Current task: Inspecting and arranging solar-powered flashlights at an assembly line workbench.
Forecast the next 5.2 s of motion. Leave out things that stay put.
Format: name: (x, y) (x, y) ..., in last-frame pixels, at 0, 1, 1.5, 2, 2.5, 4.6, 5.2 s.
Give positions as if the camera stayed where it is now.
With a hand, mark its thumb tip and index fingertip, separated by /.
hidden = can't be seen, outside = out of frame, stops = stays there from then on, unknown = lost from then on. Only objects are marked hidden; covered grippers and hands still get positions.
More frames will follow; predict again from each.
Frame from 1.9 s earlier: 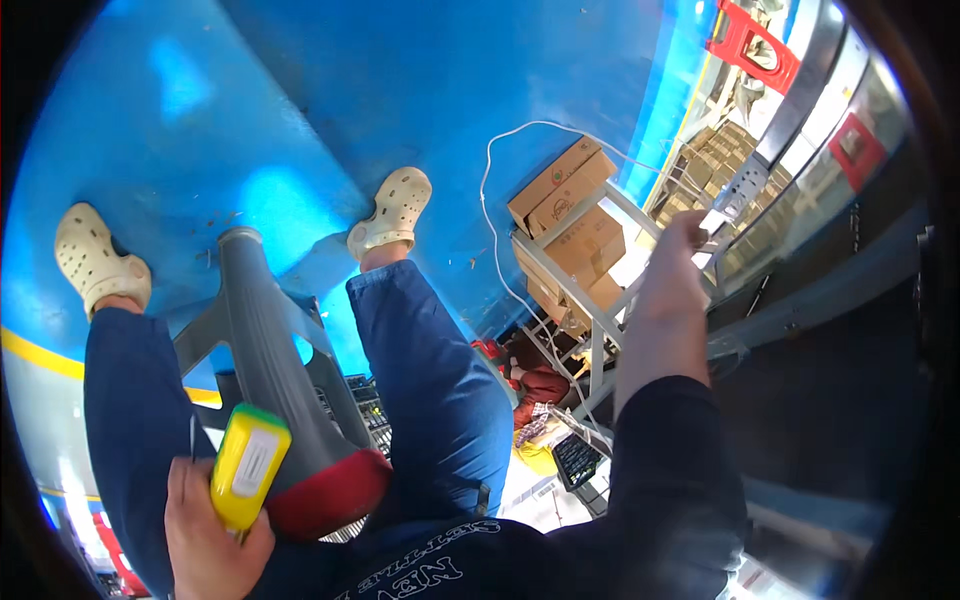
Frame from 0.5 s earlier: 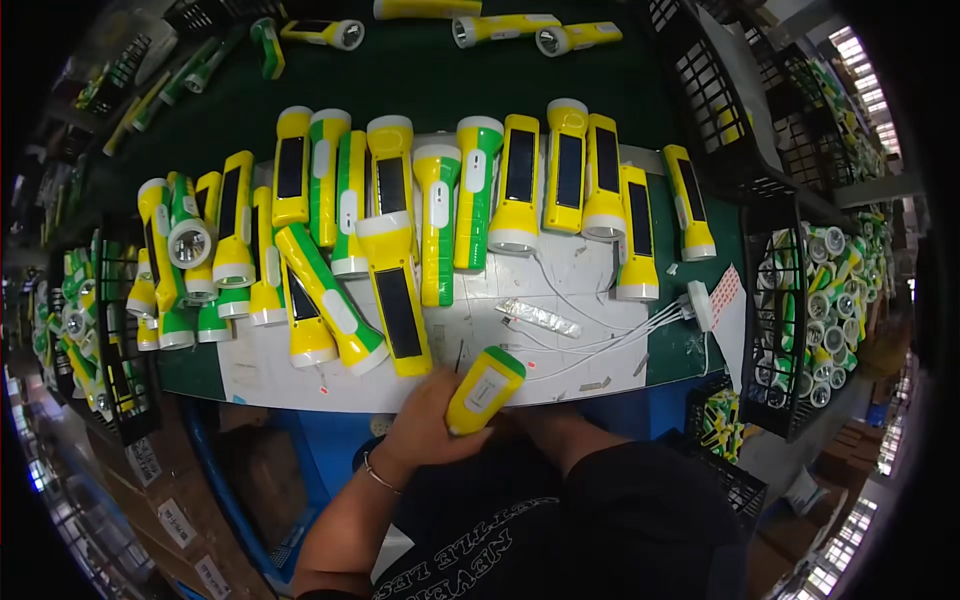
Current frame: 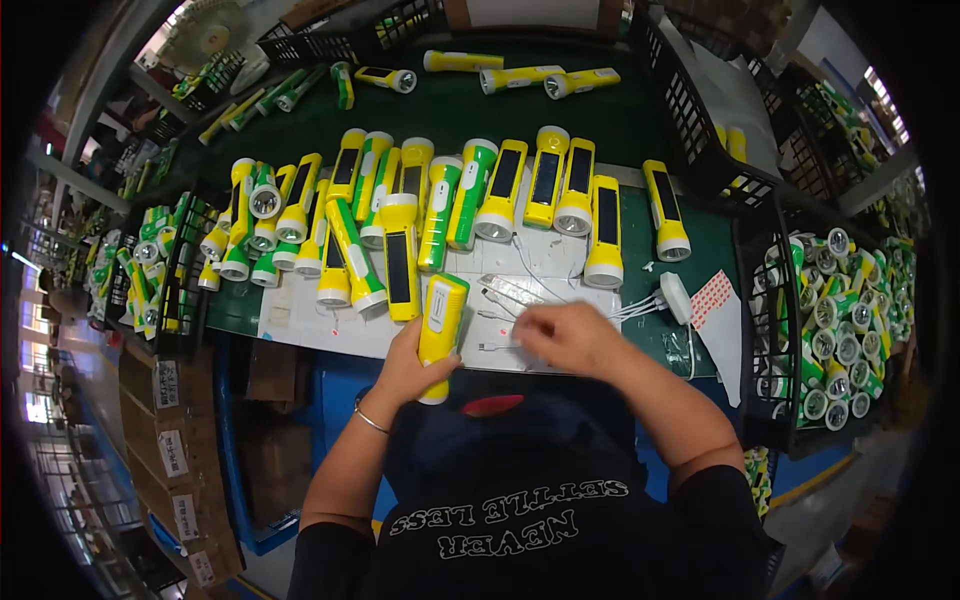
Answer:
yellow and green solar flashlight: (439, 333) (566, 185) (529, 192) (736, 102) hidden hidden hidden
yellow and green solar flashlight: (581, 81) (581, 81) (581, 81) (581, 81) (618, 92) (509, 245) (505, 268)
white multi-head charging cable: (624, 312) (609, 286) (603, 317) stops
left hand: (455, 358)/(445, 324) (573, 186)/(562, 184) (531, 188)/(537, 183) (546, 157)/(560, 150) (556, 128)/(566, 123) (495, 188)/(525, 215) (459, 217)/(491, 227)
right hand: (520, 339)/(524, 334) (595, 227)/(597, 230) (582, 280)/(595, 239) (730, 113)/(750, 126) (622, 74)/(613, 57) (632, 435)/(631, 442) (538, 192)/(534, 199)

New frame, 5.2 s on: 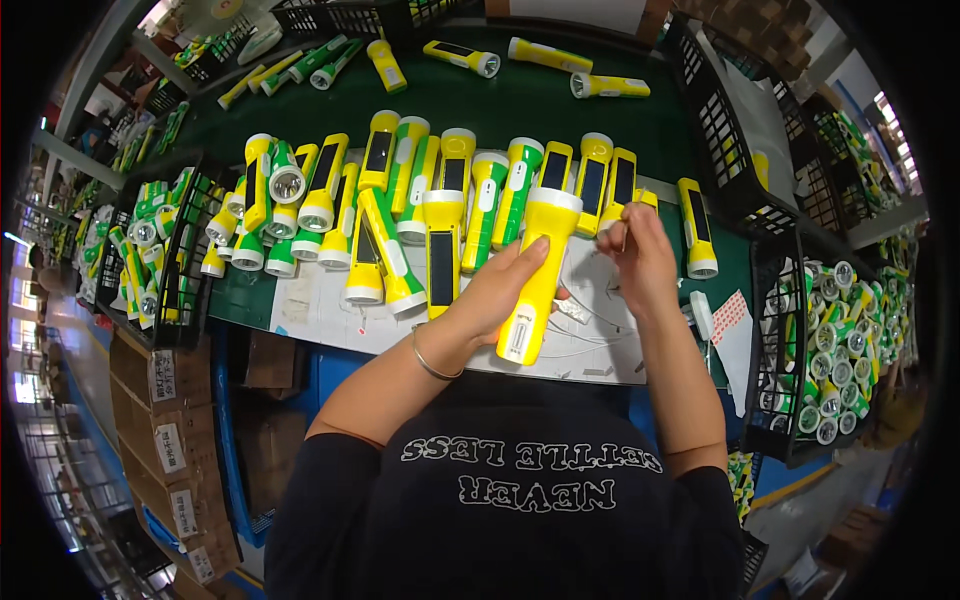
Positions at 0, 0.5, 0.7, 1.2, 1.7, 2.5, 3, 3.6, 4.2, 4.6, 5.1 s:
yellow and green solar flashlight: (535, 276) (519, 239) (484, 228) (492, 321) (505, 293) (502, 255) (527, 237) (553, 243) (555, 236) (561, 206) (760, 143)
white multi-head charging cable: (600, 337) (600, 337) (600, 337) (600, 337) (600, 337) (600, 337) (582, 322) (601, 305) (597, 282) (666, 221) (666, 221)
thin metal pick: hidden (534, 289) (500, 365) hidden hidden hidden hidden hidden hidden hidden hidden
left hand: (544, 242)/(566, 252) (497, 208)/(529, 211) (455, 200)/(495, 202) (514, 313)/(503, 280) (459, 316)/(466, 280) (496, 294)/(491, 263) (533, 276)/(508, 229) (555, 284)/(537, 229) (555, 275)/(537, 219) (573, 226)/(549, 191) (533, 201)/(523, 163)
right hand: (615, 223)/(608, 228) (543, 312)/(549, 303) (515, 368)/(526, 356) (574, 312)/(596, 322) (562, 334)/(553, 250) (560, 272)/(567, 247) (557, 260)/(565, 251) (585, 258)/(581, 256) (579, 247)/(579, 249) (569, 269)/(571, 232) (750, 131)/(768, 145)

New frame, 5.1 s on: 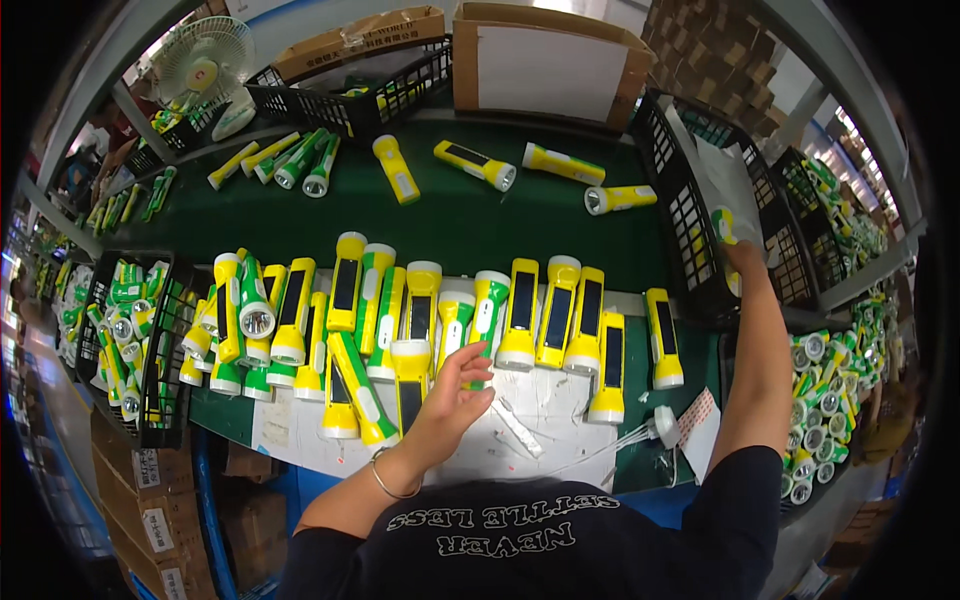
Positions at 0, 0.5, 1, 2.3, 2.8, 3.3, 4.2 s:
yellow and green solar flashlight: (619, 198) (611, 193) (501, 474) (493, 414) (478, 424) (503, 436) (500, 410)
white multi-head charging cable: (600, 449) (600, 449) (600, 449) (600, 449) (600, 449) (600, 449) (549, 474)
left hand: (490, 399)/(481, 350) (468, 385)/(461, 341) (516, 488)/(541, 446) (476, 387)/(501, 390) (489, 414)/(491, 391) (466, 463)/(472, 427) (503, 460)/(484, 417)
right hand: (719, 234)/(737, 243) (582, 208)/(596, 187) (601, 481)/(546, 489) (515, 487)/(528, 483) (511, 437)/(546, 445) (546, 466)/(542, 407) (533, 437)/(534, 434)

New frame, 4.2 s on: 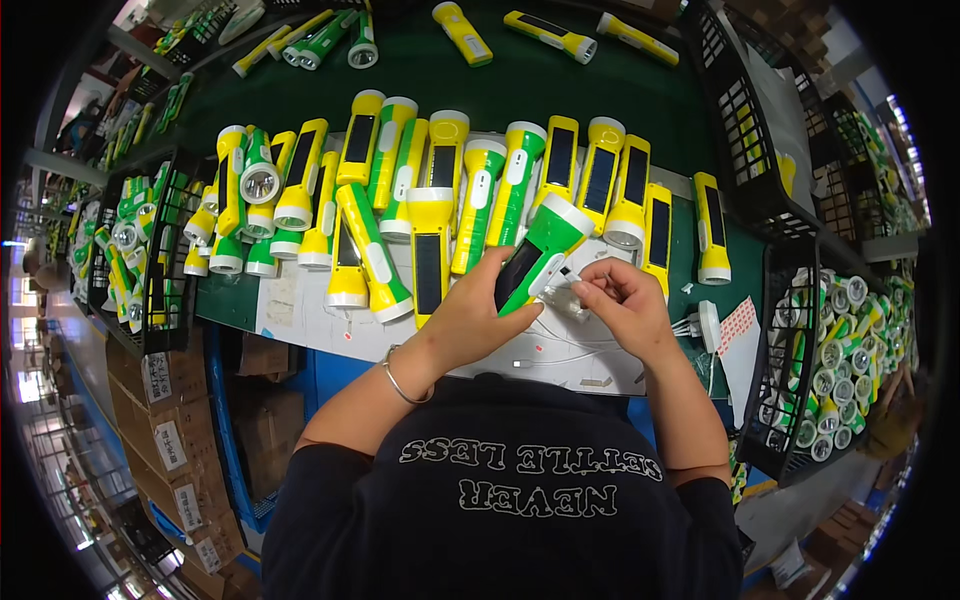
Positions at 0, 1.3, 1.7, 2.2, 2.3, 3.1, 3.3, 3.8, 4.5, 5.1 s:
yellow and green solar flashlight: (537, 256) (794, 164) (776, 142) stops
green and yellow solar flashlight: (550, 34) (550, 34) (576, 33) (601, 185) (567, 262) (545, 249) (539, 262) (528, 273) (499, 259) (543, 261)
white multi-head charging cable: (597, 330) (685, 324) stops
left hand: (538, 312)/(518, 259) (550, 246)/(551, 191) (539, 234)/(548, 202) (610, 215)/(587, 137) (624, 249)/(614, 206) (565, 216)/(569, 218) (532, 214)/(558, 227) (555, 254)/(550, 234) (530, 283)/(519, 222) (483, 302)/(501, 248)
right hand: (576, 289)/(577, 287) (787, 153)/(806, 169) (607, 48)/(624, 26) (640, 123)/(650, 134) (651, 167)/(646, 184) (588, 305)/(598, 303) (566, 334)/(581, 333) (560, 298)/(600, 312) (552, 318)/(562, 313) (593, 290)/(600, 232)

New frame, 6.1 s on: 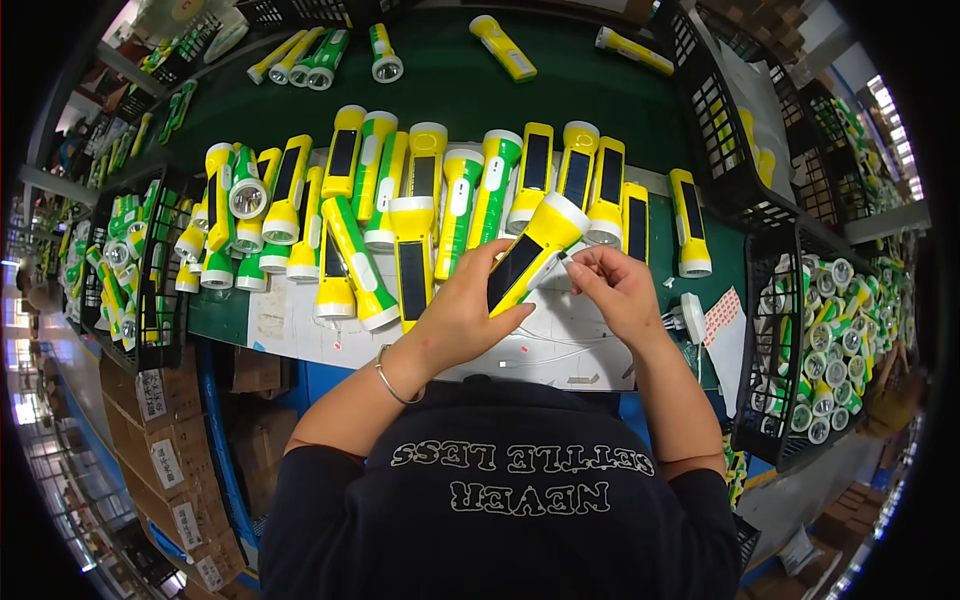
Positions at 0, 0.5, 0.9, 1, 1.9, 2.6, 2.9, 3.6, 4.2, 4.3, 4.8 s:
green and yellow solar flashlight: (530, 256) (543, 246) (537, 255) (553, 256) (849, 274) hidden hidden hidden hidden hidden hidden
yellow and green solar flashlight: (634, 49) (634, 49) (634, 49) (634, 49) (634, 49) (646, 50) (640, 59) (519, 230) (511, 258) (515, 260) (522, 270)
left hand: (526, 311)/(507, 247) (526, 295)/(516, 234) (525, 301)/(516, 238) (535, 299)/(525, 234) (576, 273)/(577, 196) (488, 203)/(481, 127) (508, 191)/(502, 125) (499, 172)/(530, 183) (503, 209)/(537, 233) (510, 212)/(542, 237) (526, 235)/(540, 242)
right hand: (572, 273)/(569, 270) (573, 269)/(572, 276) (565, 272)/(568, 280) (580, 281)/(584, 288) (832, 258)/(842, 272) (645, 53)/(646, 31) (652, 59)/(653, 41) (576, 218)/(571, 219) (587, 290)/(579, 294) (587, 300)/(580, 302) (544, 323)/(558, 327)

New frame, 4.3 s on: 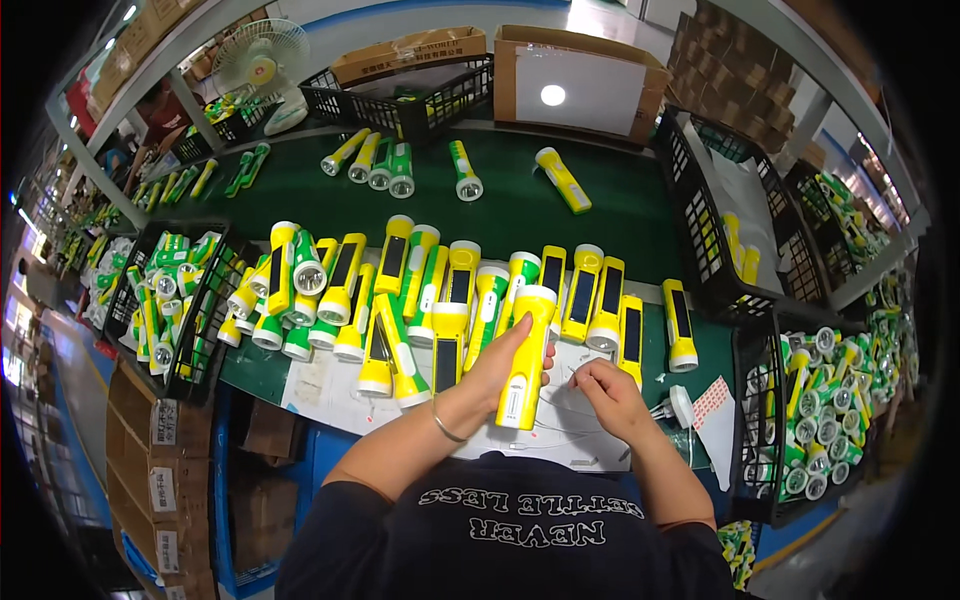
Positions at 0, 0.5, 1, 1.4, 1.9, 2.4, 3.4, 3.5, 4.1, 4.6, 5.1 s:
yellow and green solar flashlight: (525, 357) (529, 365) (523, 363) (533, 372) (524, 379) (519, 351) (538, 356) (541, 356) (524, 329) (791, 282) hidden
white multi-head charging cable: (593, 432) (593, 432) (593, 432) (593, 432) (593, 432) (569, 415) (583, 406) (585, 406) (616, 395) (610, 407) (610, 407)
left hand: (523, 318)/(546, 336) (534, 334)/(544, 340) (522, 336)/(535, 331) (541, 387)/(531, 356) (498, 412)/(502, 369) (520, 393)/(504, 340) (540, 396)/(520, 343) (543, 396)/(525, 343) (541, 362)/(519, 321) (578, 357)/(570, 313) (543, 339)/(536, 303)
right hand: (579, 380)/(574, 383) (547, 398)/(557, 400) (525, 402)/(552, 402) (559, 377)/(559, 335) (556, 395)/(552, 338) (536, 390)/(537, 378) (568, 366)/(567, 365) (569, 366)/(567, 368) (576, 378)/(583, 363) (774, 299)/(780, 321) (685, 190)/(700, 190)

